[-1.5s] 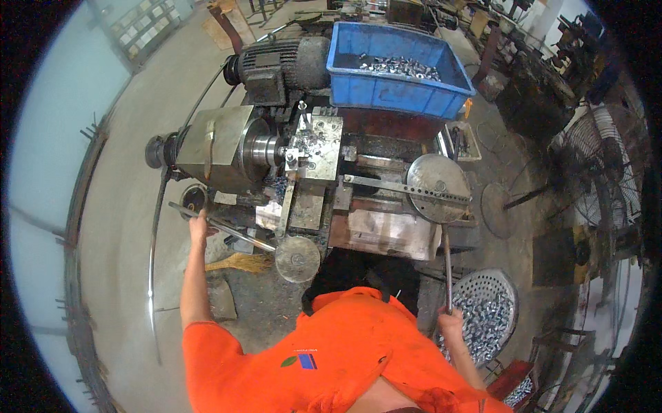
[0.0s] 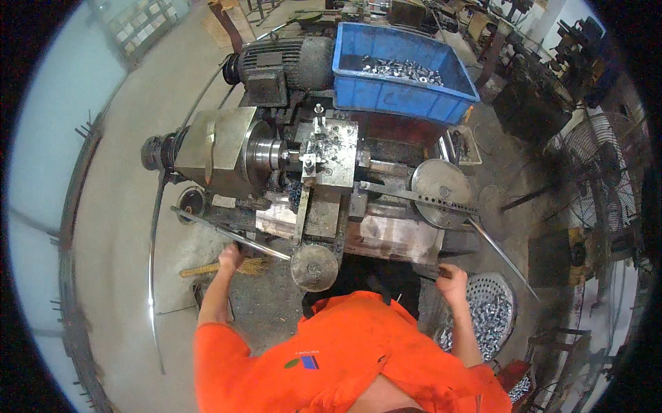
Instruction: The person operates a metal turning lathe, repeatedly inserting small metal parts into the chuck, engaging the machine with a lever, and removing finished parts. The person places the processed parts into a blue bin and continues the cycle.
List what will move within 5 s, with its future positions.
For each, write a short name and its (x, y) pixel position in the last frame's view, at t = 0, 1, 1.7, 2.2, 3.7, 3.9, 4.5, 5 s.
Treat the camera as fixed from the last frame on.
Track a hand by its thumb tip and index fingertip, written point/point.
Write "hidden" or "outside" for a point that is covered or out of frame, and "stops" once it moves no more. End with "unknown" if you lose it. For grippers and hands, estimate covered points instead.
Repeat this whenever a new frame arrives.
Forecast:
long bent steel clamping lever: (152, 253) (169, 279) (164, 253) (156, 256) (156, 250) (161, 247) (161, 249) (166, 250)
left hand: (244, 251)/(235, 250) (171, 277)/(162, 282) (175, 251)/(175, 253) (159, 251)/(162, 248) (157, 246)/(160, 248) (158, 245)/(161, 246) (159, 248)/(162, 246) (163, 250)/(166, 249)
right hand: (442, 277)/(442, 265) (288, 168)/(288, 165) (405, 118)/(400, 91) (493, 277)/(496, 269) (464, 302)/(465, 299) (465, 298)/(466, 296) (468, 293)/(469, 292) (467, 286)/(466, 280)

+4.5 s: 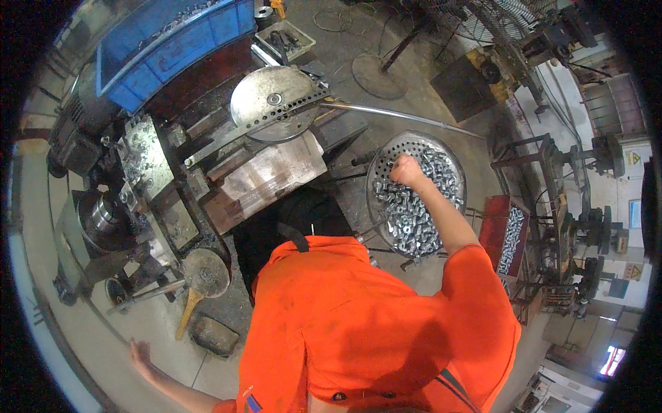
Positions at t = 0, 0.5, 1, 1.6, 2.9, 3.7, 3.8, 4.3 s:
long bent steel clamping lever: (128, 344) (129, 343) (142, 360) (147, 364) (131, 370) stops
straight steel feed lever on large disc: (405, 116) (405, 116) (405, 116) (405, 116) (405, 116) (405, 116) (403, 115) (379, 165)
small silver metal fitting: hidden (377, 159) (137, 183) (121, 191) stops
left hand: (130, 342)/(132, 337) (132, 341)/(135, 337) (159, 354)/(155, 357) (164, 356)/(164, 361) (141, 368)/(139, 371) (165, 297)/(160, 295) (159, 301)/(155, 299) (126, 299)/(136, 299)
right hand: (395, 170)/(396, 168) (382, 169)/(378, 163) (159, 189)/(146, 187) (129, 199)/(130, 193) (208, 318)/(180, 329) (384, 126)/(377, 101) (404, 128)/(403, 107) (392, 186)/(390, 180)

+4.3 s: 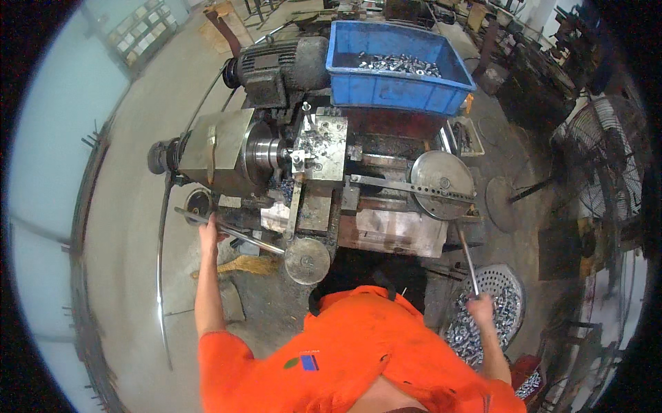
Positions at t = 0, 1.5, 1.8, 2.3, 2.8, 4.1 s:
long bent steel clamping lever: (159, 258) (159, 258) (159, 258) (159, 258) (158, 263) (180, 254)
straight steel feed lever on large disc: (473, 279) (509, 252) (510, 258) (512, 263) hidden hidden
small silver metal fitting: (289, 154) (289, 154) (289, 154) (289, 154) (300, 147) hidden
left hand: (210, 216)/(216, 224) (229, 235)/(227, 237) (254, 245)/(246, 246) (256, 253)/(248, 249) (165, 253)/(159, 252) (194, 253)/(195, 251)
right hand: (470, 301)/(471, 296) (496, 254)/(515, 238) (496, 260)/(511, 249) (496, 238)/(502, 224) (298, 155)/(296, 148) (350, 102)/(343, 81)

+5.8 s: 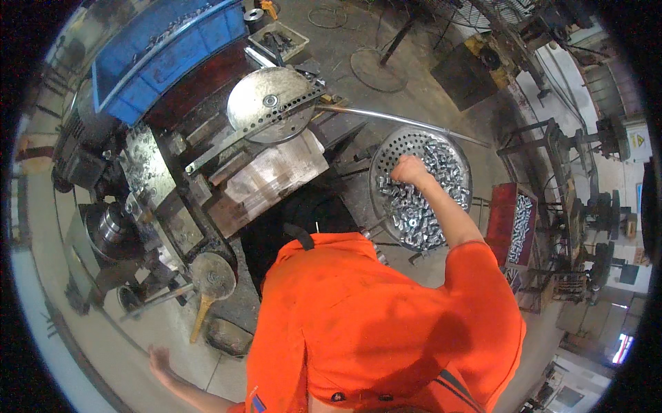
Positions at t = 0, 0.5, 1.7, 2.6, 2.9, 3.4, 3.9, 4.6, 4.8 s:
long bent steel clamping lever: (143, 351) (144, 348) (142, 372) (158, 359) (158, 357) (161, 357) (161, 362) (143, 375) (145, 375)
small silver metal fitting: hidden hidden (216, 217) (163, 215) (153, 213) (127, 200) stops
left hand: (147, 348)/(150, 340) (148, 345)/(148, 340) (219, 222)/(219, 222) (167, 363)/(158, 363) (172, 353)/(174, 353) (173, 354)/(174, 356) (173, 354)/(172, 359) (150, 374)/(149, 375) (155, 372)/(155, 374)
right hand: (398, 170)/(402, 168) (398, 172)/(399, 170) (248, 237)/(221, 230) (190, 207)/(175, 227) (178, 203)/(164, 226) (136, 198)/(133, 192) (132, 204)/(132, 197) (126, 202)/(131, 190) (129, 205)/(133, 196)

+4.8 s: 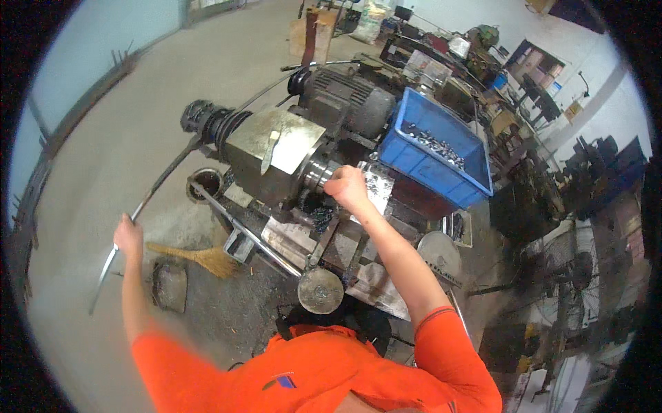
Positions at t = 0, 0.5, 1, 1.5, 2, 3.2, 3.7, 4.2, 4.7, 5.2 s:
long bent steel clamping lever: (134, 215) (148, 225) (148, 225) (148, 225) (148, 225) (148, 225) (148, 225) (144, 224) (147, 229) (175, 233)
straight steel feed lever on large disc: (459, 315) (459, 315) (469, 336) (436, 341) (432, 338) (476, 330) stops
small silver metal fitting: (334, 180) (334, 188) (334, 188) (334, 188) (334, 188) (334, 188) (334, 188) (331, 185) (329, 183) (364, 190)
left hand: (131, 222)/(128, 222) (179, 239)/(173, 229) (222, 240)/(219, 235) (204, 204)/(203, 208) (220, 200)/(217, 217) (237, 247)/(227, 246) (227, 262)/(223, 254) (137, 245)/(127, 244) (145, 250)/(136, 254) (173, 265)/(163, 259)
right hand: (331, 185)/(335, 185) (444, 278)/(449, 265) (455, 338)/(464, 331) (422, 360)/(420, 363) (409, 362)/(405, 360) (429, 336)/(434, 328) (417, 261)/(418, 247) (329, 199)/(330, 195) (325, 197)/(327, 192) (370, 203)/(362, 202)

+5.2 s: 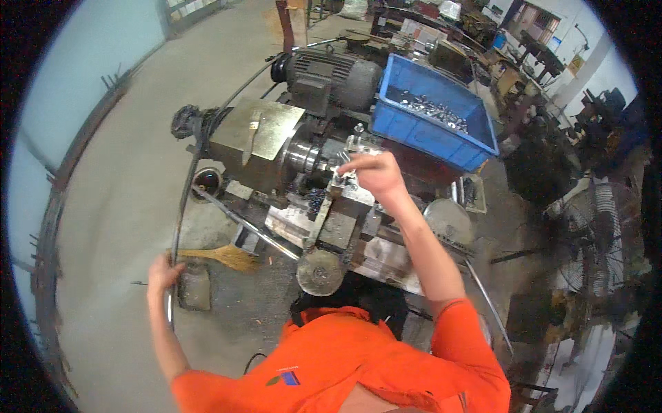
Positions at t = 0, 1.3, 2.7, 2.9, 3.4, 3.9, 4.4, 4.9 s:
long bent steel clamping lever: (177, 235) (175, 235) (175, 233) (172, 231) (155, 239) (169, 230) (161, 232) (166, 235)
small silver metal fitting: (342, 163) (388, 212) (407, 165) hidden hidden hidden hidden hidden
left hand: (181, 266)/(172, 261) (183, 241)/(183, 240) (183, 244)/(181, 243) (180, 237)/(179, 237) (167, 241)/(166, 239) (176, 231)/(173, 227) (167, 233)/(166, 232) (170, 239)/(167, 238)
right hand: (349, 176)/(344, 176) (466, 248)/(401, 230) (419, 175)/(407, 168) (444, 126)/(444, 109) (395, 316)/(394, 304) (463, 342)/(468, 340) (471, 339)/(476, 339) (474, 332)/(477, 335)

